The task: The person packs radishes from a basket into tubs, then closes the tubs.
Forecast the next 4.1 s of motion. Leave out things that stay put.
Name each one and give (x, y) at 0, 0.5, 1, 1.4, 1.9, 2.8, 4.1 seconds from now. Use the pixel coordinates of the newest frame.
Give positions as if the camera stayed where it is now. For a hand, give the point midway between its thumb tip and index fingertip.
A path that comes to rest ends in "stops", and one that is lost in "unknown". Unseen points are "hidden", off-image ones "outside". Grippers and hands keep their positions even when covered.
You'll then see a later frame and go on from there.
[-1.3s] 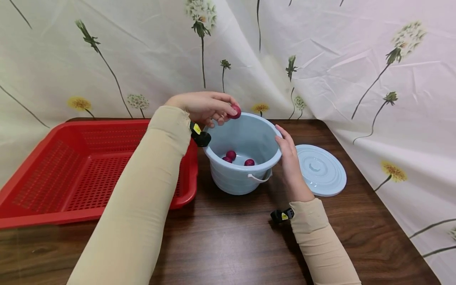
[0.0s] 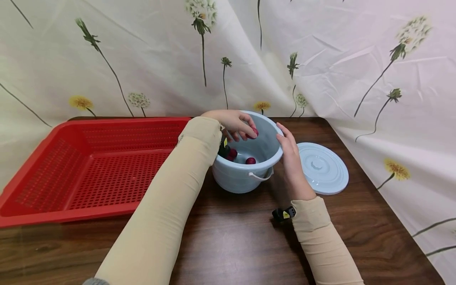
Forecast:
red radish: (254, 133) (251, 148) (241, 159) stops
left hand: (247, 134) (247, 133) (253, 118) (261, 107) (278, 91) (298, 134) (280, 150)
right hand: (269, 129) (268, 129) (268, 129) (265, 129) (281, 120) (351, 123) (329, 148)

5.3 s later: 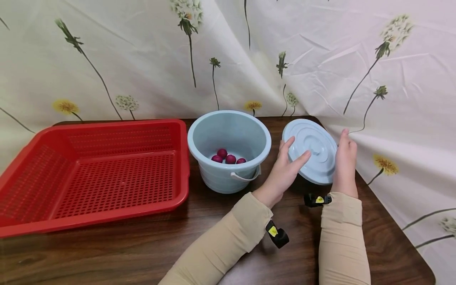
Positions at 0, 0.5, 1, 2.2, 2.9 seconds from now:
light blue tub lid: (311, 151) (312, 135) (298, 127) (244, 128) (227, 136)
left hand: (292, 143) (285, 128) (262, 116) (197, 115) (178, 126)
right hand: (334, 132) (344, 120) (337, 112) (288, 113) (270, 119)

